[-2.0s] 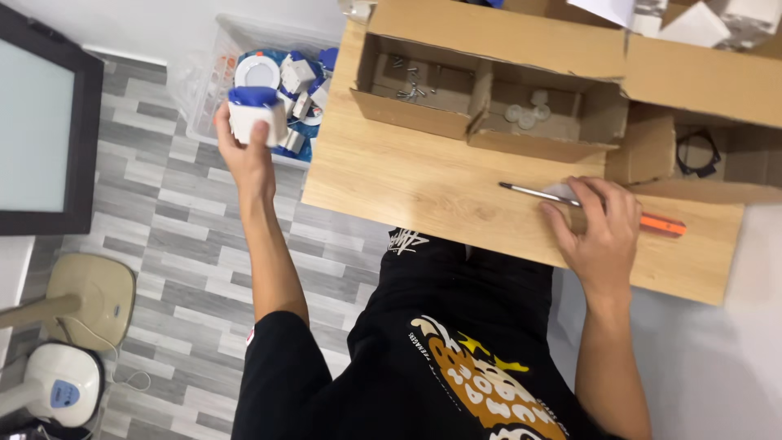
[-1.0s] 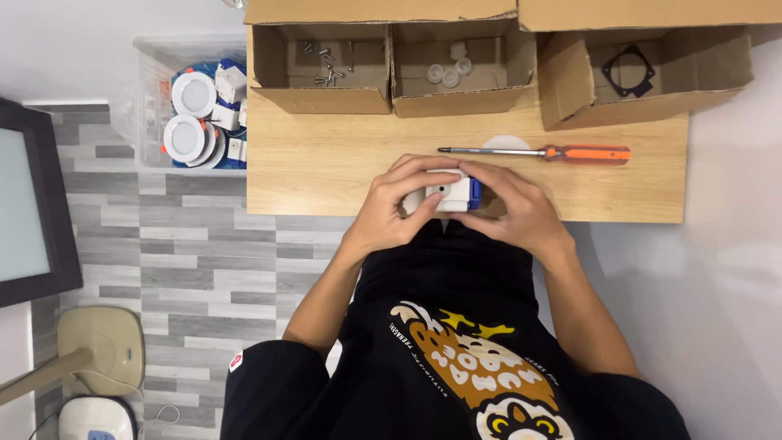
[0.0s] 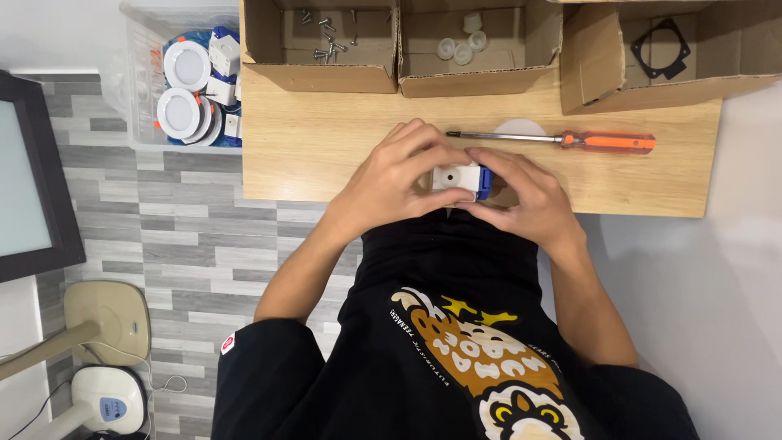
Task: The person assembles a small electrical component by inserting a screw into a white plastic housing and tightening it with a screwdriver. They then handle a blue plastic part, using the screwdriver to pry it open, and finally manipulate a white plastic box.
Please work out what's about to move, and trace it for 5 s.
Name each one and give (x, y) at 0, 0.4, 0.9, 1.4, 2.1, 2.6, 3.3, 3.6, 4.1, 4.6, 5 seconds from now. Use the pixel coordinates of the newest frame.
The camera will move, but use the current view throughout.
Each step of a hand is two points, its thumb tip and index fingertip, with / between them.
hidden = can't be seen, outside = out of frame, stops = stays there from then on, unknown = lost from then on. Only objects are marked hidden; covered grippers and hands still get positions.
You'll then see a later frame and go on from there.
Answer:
orange-handled screwdriver: (553, 139) (553, 139) (553, 139) (553, 139) (553, 139) (553, 139) (553, 139) (553, 139) (555, 142) (603, 195) (585, 210)
small white plastic plug: (451, 177) hidden hidden hidden (445, 175) (415, 144) (436, 51) (459, 19) stops
left hand: (472, 191)/(474, 162) (452, 186)/(474, 180) (452, 185)/(483, 183) (463, 195)/(478, 173) (466, 193)/(454, 164) (424, 159)/(427, 130) (451, 55)/(438, 61) (466, 119)/(458, 108) (483, 202)/(486, 173) (472, 187)/(474, 155) (469, 185)/(473, 155)
right hand: (460, 199)/(474, 154) (461, 200)/(474, 152) (462, 201)/(474, 154) (461, 200)/(474, 152) (462, 200)/(473, 153) (460, 201)/(471, 153) (459, 200)/(474, 153) (474, 212)/(503, 154) (583, 149)/(595, 139) (666, 216)/(673, 203) (647, 226)/(652, 214)

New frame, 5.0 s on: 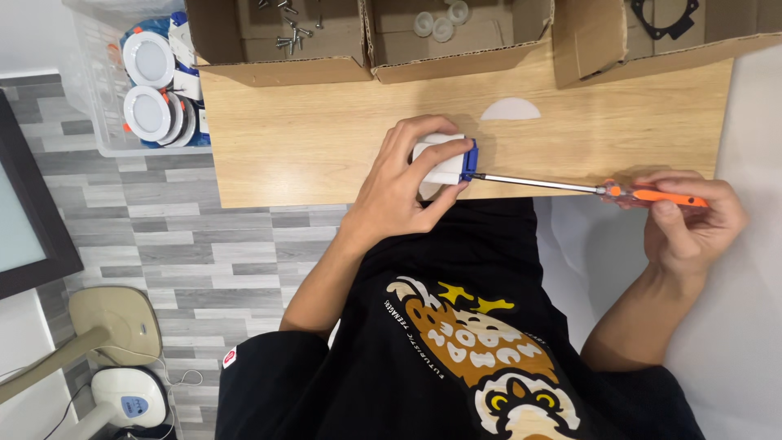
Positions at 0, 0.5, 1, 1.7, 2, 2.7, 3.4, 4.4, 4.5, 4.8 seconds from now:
orange-handled screwdriver: (591, 188) (589, 192) (581, 194) (578, 196) (580, 192) (580, 195) stops
right hand: (660, 203)/(665, 189) (654, 205)/(660, 187) (632, 212)/(641, 192) (633, 208)/(633, 196) (625, 216)/(641, 211) (627, 217)/(648, 205) (634, 214)/(638, 185) (630, 214)/(644, 203) (627, 213)/(647, 201) (644, 192)/(627, 193)

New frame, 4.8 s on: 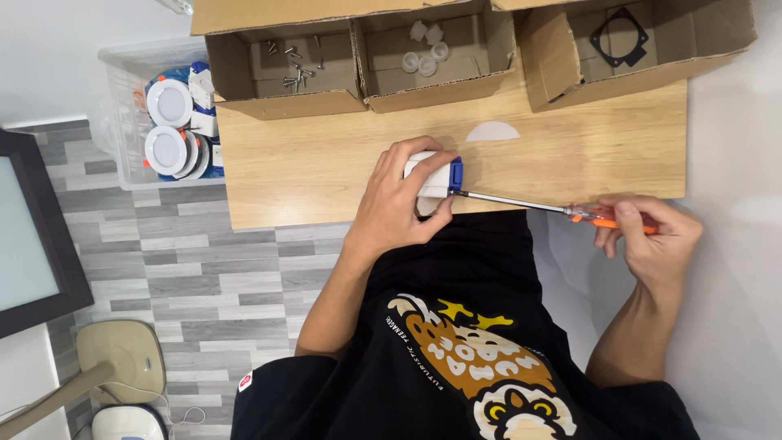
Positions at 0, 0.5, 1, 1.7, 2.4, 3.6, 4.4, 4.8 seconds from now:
orange-handled screwdriver: (561, 209) (563, 205) (565, 209) (565, 207) (567, 204) (600, 196) (584, 203) (574, 203)
left hand: (450, 196)/(452, 156) (448, 197)/(450, 155) (447, 196)/(450, 155) (448, 194)/(447, 153) (454, 193)/(446, 156) (349, 95)/(336, 104) (462, 199)/(458, 174) (468, 205)/(464, 169)
right hand: (620, 200)/(604, 202) (603, 223)/(620, 202) (610, 223)/(623, 215) (607, 227)/(627, 216) (608, 221)/(623, 212) (669, 212)/(667, 207) (659, 216)/(660, 209) (643, 212)/(647, 204)

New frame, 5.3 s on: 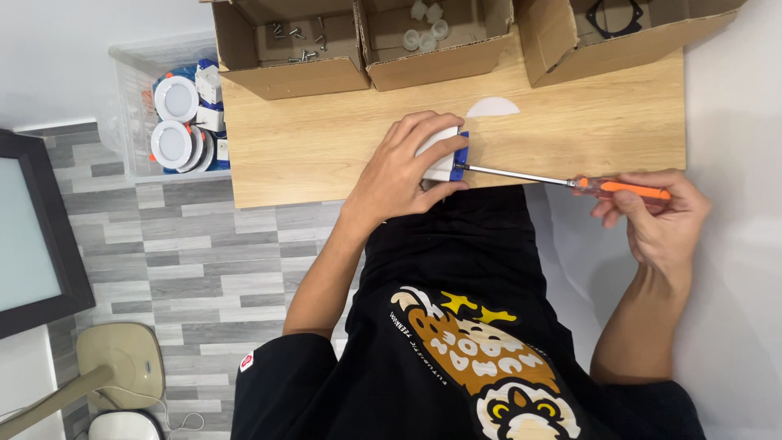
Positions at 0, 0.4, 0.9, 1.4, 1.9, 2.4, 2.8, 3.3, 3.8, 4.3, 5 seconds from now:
white plastic housing with blue cap: (441, 154) (443, 156) (444, 157) (443, 157) (440, 153) (440, 151) (440, 155) (441, 153) (438, 155) (425, 142) (424, 137)
orange-handled screwdriver: (567, 182) (563, 183) (564, 176) (563, 184) (570, 189) (571, 182) (583, 162) (586, 150) (584, 160) (562, 137) (561, 158)
small metal screw: (459, 165) (460, 168) (461, 167) (460, 166) (460, 166) (456, 165) (459, 166) (460, 162) (457, 171) (445, 148) (437, 146)
left hand: (469, 183)/(465, 143) (468, 185)/(466, 144) (473, 188)/(468, 144) (471, 185)/(466, 144) (467, 182)/(463, 141) (467, 184)/(461, 139) (471, 184)/(465, 138) (470, 178)/(463, 133) (467, 180)/(459, 133) (459, 165)/(446, 122) (443, 156)/(444, 122)
right hand: (620, 192)/(628, 185) (605, 208)/(625, 194) (610, 189)/(627, 181) (613, 184)/(618, 182) (631, 178)/(622, 188) (632, 191)/(617, 175) (626, 179)/(649, 161) (640, 146)/(644, 142) (663, 140)/(652, 130) (606, 145)/(626, 116) (628, 141)/(609, 149)

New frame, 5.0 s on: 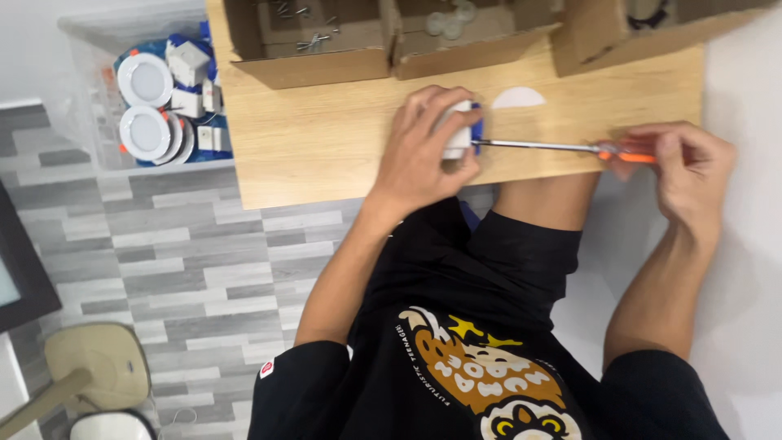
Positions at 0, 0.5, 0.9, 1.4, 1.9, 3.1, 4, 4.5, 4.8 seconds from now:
white plastic housing with blue cap: (457, 131) (452, 126) (454, 122) (462, 114) (462, 114) (473, 113) stops
orange-handled screwdriver: (586, 148) (589, 151) (589, 156) (605, 153) (606, 141) (597, 163) stops
small metal screw: (474, 142) (473, 159) (465, 160) (418, 88) hidden hidden hidden hidden hidden
left hand: (475, 150)/(477, 115) (466, 141)/(473, 118) (481, 136)/(476, 116) (415, 96)/(408, 98) (440, 109)/(420, 93) (487, 135)/(485, 124) (485, 137)/(500, 120) stops
right hand: (659, 133)/(633, 138) (630, 160)/(655, 135) (650, 158)/(646, 144) (665, 170)/(673, 149) (675, 157)/(677, 142) (671, 170)/(667, 158) (664, 163)/(658, 154) stops

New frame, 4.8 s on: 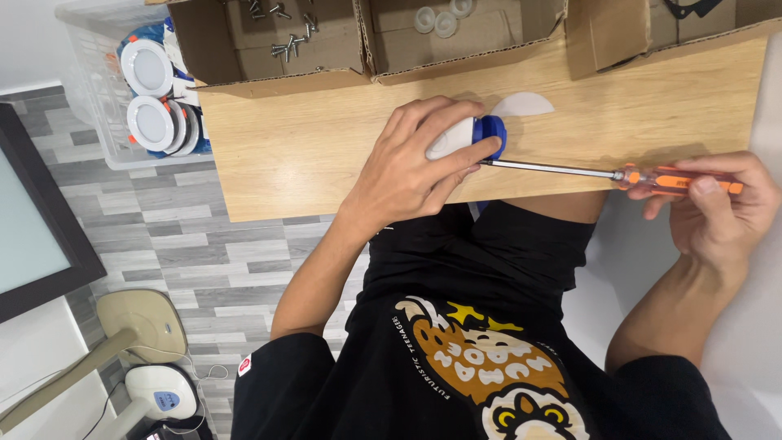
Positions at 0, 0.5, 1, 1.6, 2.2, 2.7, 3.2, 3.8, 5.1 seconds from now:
right hand: (700, 176)/(686, 167) (659, 190)/(656, 168) (646, 203)/(668, 187) (654, 197)/(678, 176) (657, 190)/(673, 167) (670, 170)/(664, 165) (691, 170)/(657, 157) (654, 208)/(671, 160) (653, 195)/(690, 175)

